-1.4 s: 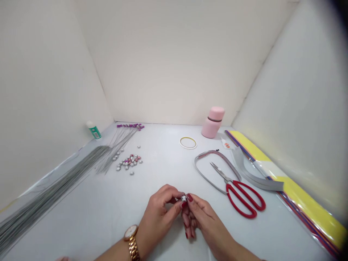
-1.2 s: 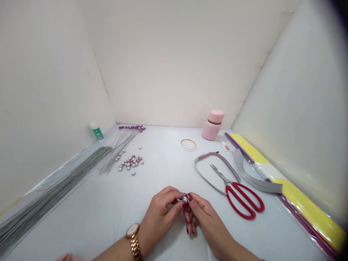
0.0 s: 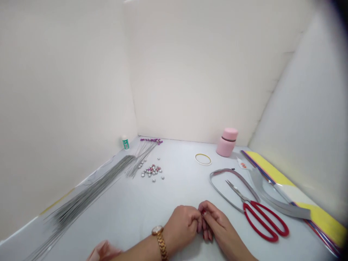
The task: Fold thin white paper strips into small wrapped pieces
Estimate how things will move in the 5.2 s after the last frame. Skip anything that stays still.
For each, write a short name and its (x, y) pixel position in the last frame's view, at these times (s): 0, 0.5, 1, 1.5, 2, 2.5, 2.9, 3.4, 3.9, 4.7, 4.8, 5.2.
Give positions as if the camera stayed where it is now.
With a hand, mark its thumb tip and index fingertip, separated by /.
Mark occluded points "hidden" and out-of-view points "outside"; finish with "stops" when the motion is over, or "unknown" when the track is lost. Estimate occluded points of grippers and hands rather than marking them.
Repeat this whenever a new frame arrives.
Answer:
bundle of silver-white paper strips: (215, 188) (215, 188) (217, 188) (201, 193) (193, 205) (200, 212) (200, 205) (201, 206) (204, 205) (223, 189) (226, 190) (226, 191)
left hand: (195, 224)/(200, 235) (194, 220)/(203, 232) (192, 218)/(202, 228) (195, 200)/(200, 200) (196, 195)/(200, 201) (205, 212)/(202, 230) (204, 210)/(205, 227) (203, 211)/(197, 226) (204, 210)/(203, 228) (177, 183)/(179, 182) (175, 181)/(176, 180) (179, 182)/(183, 189)
right hand: (201, 209)/(201, 216) (208, 210)/(202, 213) (228, 195)/(222, 192) (215, 200)/(210, 202) (208, 199)/(205, 210) (197, 212)/(198, 212) (201, 204)/(204, 215) (200, 208)/(202, 214) (202, 206)/(201, 209) (223, 193)/(225, 193) (227, 190)/(230, 190) (227, 186)/(229, 190)

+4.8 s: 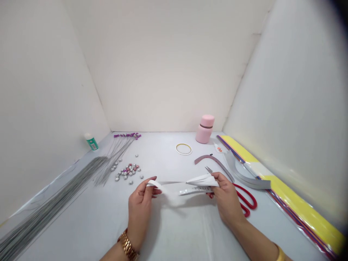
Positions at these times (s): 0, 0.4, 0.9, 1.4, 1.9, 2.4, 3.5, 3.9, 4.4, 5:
bundle of silver-white paper strips: (206, 185) (206, 185) (187, 172) stops
thin white paper strip: hidden hidden hidden hidden hidden (207, 182) (195, 179) (204, 173) stops
thin white paper strip: hidden hidden hidden hidden hidden (166, 192) (146, 190) (154, 202) (166, 201) (162, 195)
left hand: (152, 182)/(155, 180) (157, 182)/(162, 189) (162, 185)/(170, 190) (184, 205)/(190, 221) (185, 207)/(192, 231) (166, 190)/(174, 199) (146, 181)/(154, 183) (154, 184)/(162, 186) (161, 187)/(169, 189) (136, 174)/(143, 175)
right hand: (207, 179)/(209, 179) (206, 176)/(209, 179) (200, 181)/(201, 173) (183, 203)/(185, 210) (182, 208)/(178, 213) (199, 183)/(203, 196) (202, 180)/(204, 168) (193, 192)/(187, 180) (175, 216)/(177, 230) (185, 201)/(183, 204)

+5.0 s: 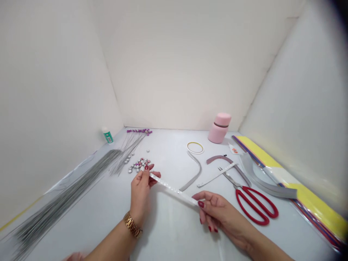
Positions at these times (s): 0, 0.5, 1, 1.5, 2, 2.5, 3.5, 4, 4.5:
thin white paper strip: (174, 191) (192, 208) (183, 198) (191, 201) (193, 203) (196, 202) (190, 204) (195, 215) (192, 210)
left hand: (149, 168)/(155, 169) (191, 210)/(197, 198) (184, 202)/(190, 203) (184, 203)/(188, 204) (189, 206)/(198, 208) (195, 203)/(198, 210) (181, 190)/(180, 191) (187, 195)/(187, 196) (189, 201)/(189, 200)
right hand: (198, 199)/(195, 202) (199, 198)/(192, 198) (207, 192)/(203, 187) (206, 201)/(198, 201) (197, 201)/(198, 200) (197, 201)/(198, 201) (202, 211)/(198, 209) (204, 197)/(202, 206) (190, 210)/(195, 222)

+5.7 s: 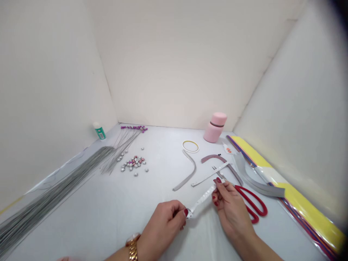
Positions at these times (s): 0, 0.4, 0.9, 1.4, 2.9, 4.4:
thin white paper strip: (200, 202) (191, 203) (192, 200) (193, 204) (194, 207) (189, 196)
left hand: (185, 210)/(188, 223) (186, 208)/(187, 225) (184, 209)/(189, 216) (192, 211)/(191, 220) (187, 213)/(195, 216) (185, 209)/(191, 216)
right hand: (214, 180)/(217, 184) (192, 198)/(193, 215) (191, 199)/(192, 217) (196, 194)/(194, 206) (194, 199)/(196, 211) (189, 202)/(192, 215)

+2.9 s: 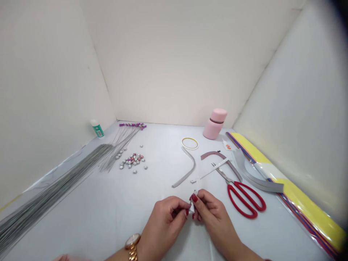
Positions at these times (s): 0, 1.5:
thin white paper strip: (192, 204) (188, 192)

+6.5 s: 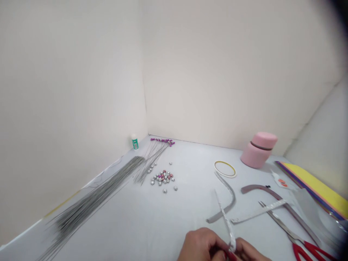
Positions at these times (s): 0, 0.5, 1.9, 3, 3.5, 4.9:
thin white paper strip: (231, 232) (231, 234) (236, 242) (238, 247) (233, 241) (226, 237)
left hand: (218, 257)/(232, 257) (223, 253)/(228, 254) (229, 254)/outside (229, 258)/outside (234, 252)/(229, 257) (226, 250)/outside

